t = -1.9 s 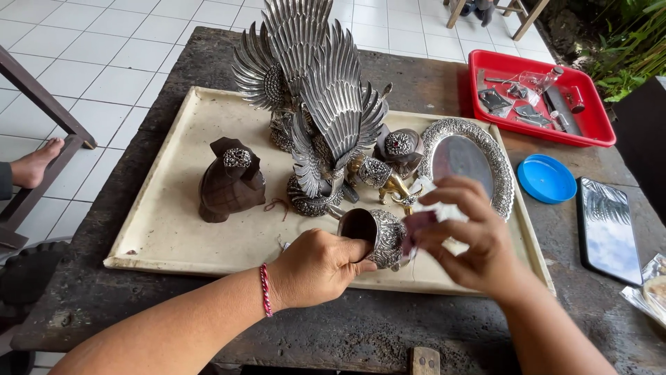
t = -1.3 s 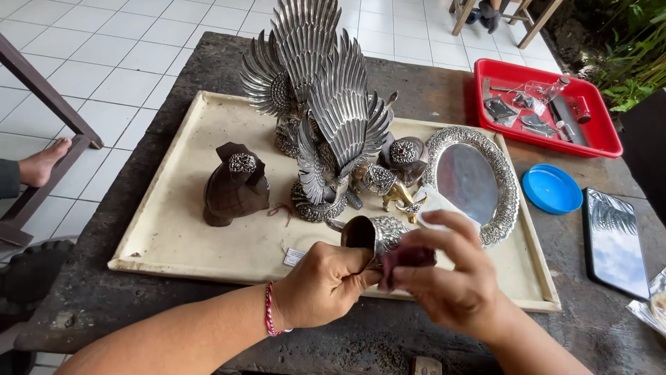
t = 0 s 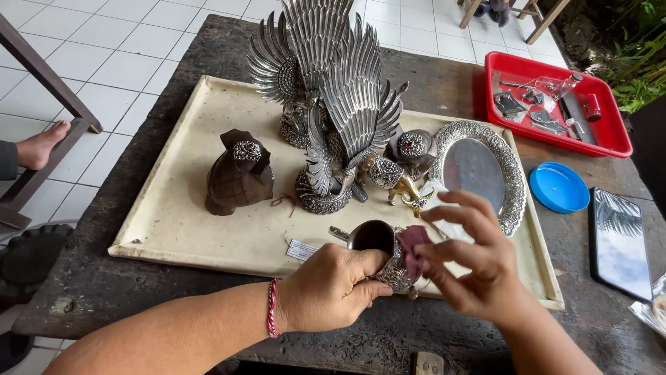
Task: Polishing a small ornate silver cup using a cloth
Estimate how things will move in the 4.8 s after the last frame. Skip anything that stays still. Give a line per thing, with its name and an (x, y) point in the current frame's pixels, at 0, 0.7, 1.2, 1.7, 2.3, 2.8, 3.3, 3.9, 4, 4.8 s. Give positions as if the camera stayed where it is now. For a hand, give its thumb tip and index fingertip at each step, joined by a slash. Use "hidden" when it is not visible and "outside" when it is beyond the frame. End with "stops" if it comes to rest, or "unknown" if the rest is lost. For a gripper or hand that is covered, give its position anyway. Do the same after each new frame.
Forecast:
small ornate silver cup: (383, 253) (378, 237) (384, 233) (378, 231) (388, 247) (388, 244) (390, 247) (382, 240) (387, 247) (389, 249)
maroon polishing cloth: (413, 249) (410, 249) (423, 221) (390, 256) (423, 248) (425, 244) (426, 242) (405, 257) (414, 243) (419, 242)
left hand: (390, 289)/(376, 288) (387, 273)/(367, 277) (373, 260)/(362, 269) (392, 273)/(377, 266) (361, 276)/(368, 283) (387, 273)/(366, 272) (386, 279)/(377, 268) (384, 275)/(372, 272) stops
right hand: (421, 262)/(425, 254) (418, 266)/(410, 262) (429, 223)/(429, 220) (396, 268)/(389, 256) (427, 247)/(420, 247) (438, 238)/(429, 251) (428, 246)/(416, 231) (409, 276)/(400, 267) (425, 253)/(419, 248) (427, 249)/(420, 236)

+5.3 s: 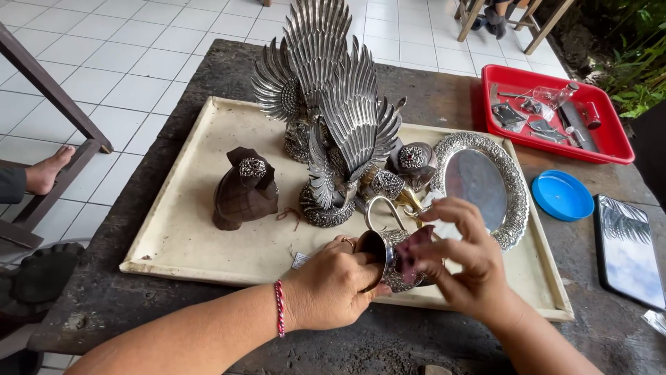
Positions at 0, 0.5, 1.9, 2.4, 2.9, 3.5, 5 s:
maroon polishing cloth: (414, 251) (398, 273) (417, 245) (410, 257) (404, 265) (435, 229) (406, 264)
left hand: (386, 290)/(379, 279) (371, 288)/(367, 282) (389, 285)/(374, 279) (386, 290)/(373, 284) (385, 288)/(372, 283) (388, 288)/(372, 281) (383, 276)/(368, 278)
right hand: (418, 264)/(415, 251) (405, 295)/(390, 285) (426, 252)/(419, 240) (411, 269)/(408, 253) (403, 283)/(398, 273) (440, 229)/(436, 223) (416, 280)/(416, 271)

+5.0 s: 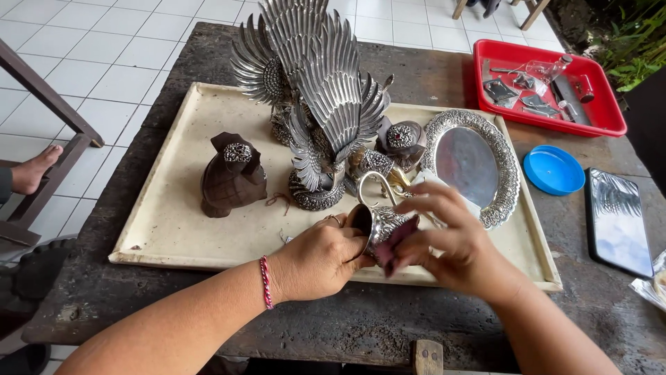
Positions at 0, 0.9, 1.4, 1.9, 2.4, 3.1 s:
small ornate silver cup: (379, 229) (391, 247) (384, 239) (379, 232) (387, 237) (375, 226)
maroon polishing cloth: (395, 245) (418, 224) (411, 228) (393, 247) (412, 225) (404, 231)
left hand: (374, 258)/(360, 260) (357, 262)/(365, 269) (376, 267)/(357, 263) (366, 258)/(362, 263) (377, 264)/(358, 260) (387, 255)/(357, 257)
right hand: (405, 260)/(406, 252) (423, 232)/(420, 223) (415, 242)/(418, 233) (394, 267)/(396, 256) (418, 234)/(423, 224) (411, 238)/(413, 227)

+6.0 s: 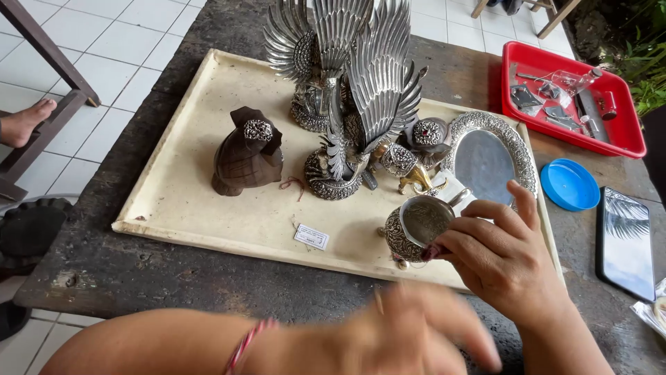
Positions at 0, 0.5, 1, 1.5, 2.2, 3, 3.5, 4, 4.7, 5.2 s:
small ornate silver cup: (418, 228) (420, 227) (403, 216) (398, 209) (400, 218) (393, 209) (393, 205) (379, 219) (383, 232) (380, 227)
maroon polishing cloth: (433, 251) (448, 220) (425, 226) (410, 234) (411, 236) (413, 221) (401, 231) (415, 224) (411, 228) (392, 240)
left hand: (421, 328)/(486, 374) (398, 232)/(417, 237) (387, 222)/(396, 230) (375, 220)/(394, 220) (380, 226)/(395, 231) (386, 223)/(388, 222) (386, 227)/(388, 225) (381, 242)/(358, 255) (378, 255)/(364, 262) (392, 254)/(380, 262)
right hand: (439, 240)/(442, 238) (452, 222)/(457, 212) (421, 233)/(405, 233) (412, 238)/(407, 231) (423, 246)/(409, 238) (428, 226)/(424, 213) (405, 245)/(402, 231) (411, 244)/(419, 237) (416, 238)/(413, 225) (408, 260)/(386, 247)

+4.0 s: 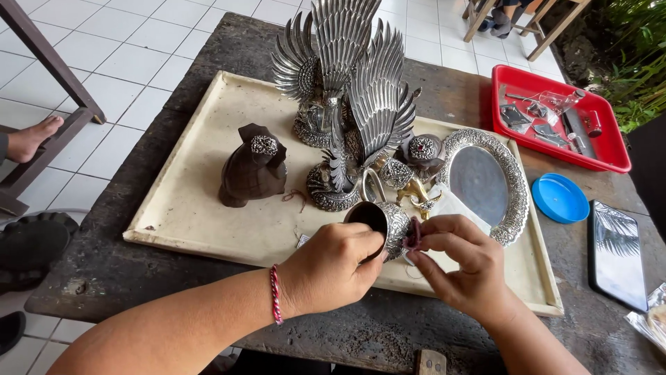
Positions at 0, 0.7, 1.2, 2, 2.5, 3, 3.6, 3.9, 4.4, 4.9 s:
small ornate silver cup: (380, 229) (383, 242) (381, 237) (384, 236) (385, 241) (383, 239) (389, 239) (390, 230) (395, 241) (395, 243)
maroon polishing cloth: (413, 234) (410, 237) (392, 249) (392, 254) (420, 229) (409, 246) (415, 245) (395, 257) (423, 232) (407, 248)
left hand: (382, 251)/(360, 263) (379, 264)/(365, 271) (392, 263)/(381, 271) (383, 261)/(373, 270) (380, 261)/(362, 268) (379, 260)/(365, 267) (378, 261)/(362, 266) (377, 254)/(362, 261) (377, 256)/(354, 257) (377, 258)/(362, 263)
right hand: (410, 253)/(418, 247) (415, 248)/(412, 235) (407, 268)/(386, 256) (412, 264)/(393, 255) (434, 236)/(418, 229) (420, 257)/(406, 250) (430, 249)/(413, 243) (416, 273)/(394, 261) (435, 238)/(422, 230) (419, 257)/(406, 248)

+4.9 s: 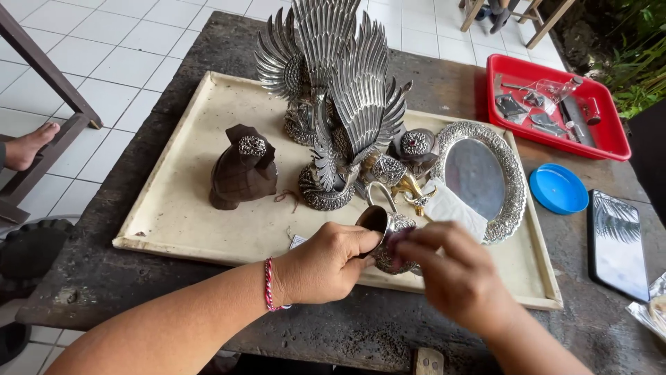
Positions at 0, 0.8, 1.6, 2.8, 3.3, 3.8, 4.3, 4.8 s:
maroon polishing cloth: (399, 245) (421, 228) (414, 231) (399, 236) (409, 233) (449, 227) (412, 234) (391, 253)
left hand: (370, 255)/(354, 261) (369, 252)/(344, 254) (366, 253)/(347, 257) (367, 247)/(352, 248) (380, 256)/(358, 253) (386, 250)/(359, 255) (381, 265)/(384, 246) (375, 273)/(387, 260)
right hand: (411, 254)/(398, 246) (435, 235)/(419, 226) (432, 241)/(410, 227) (414, 253)/(397, 238) (422, 244)/(410, 236) (453, 230)/(452, 218) (418, 257)/(405, 249) (411, 300)/(384, 275)

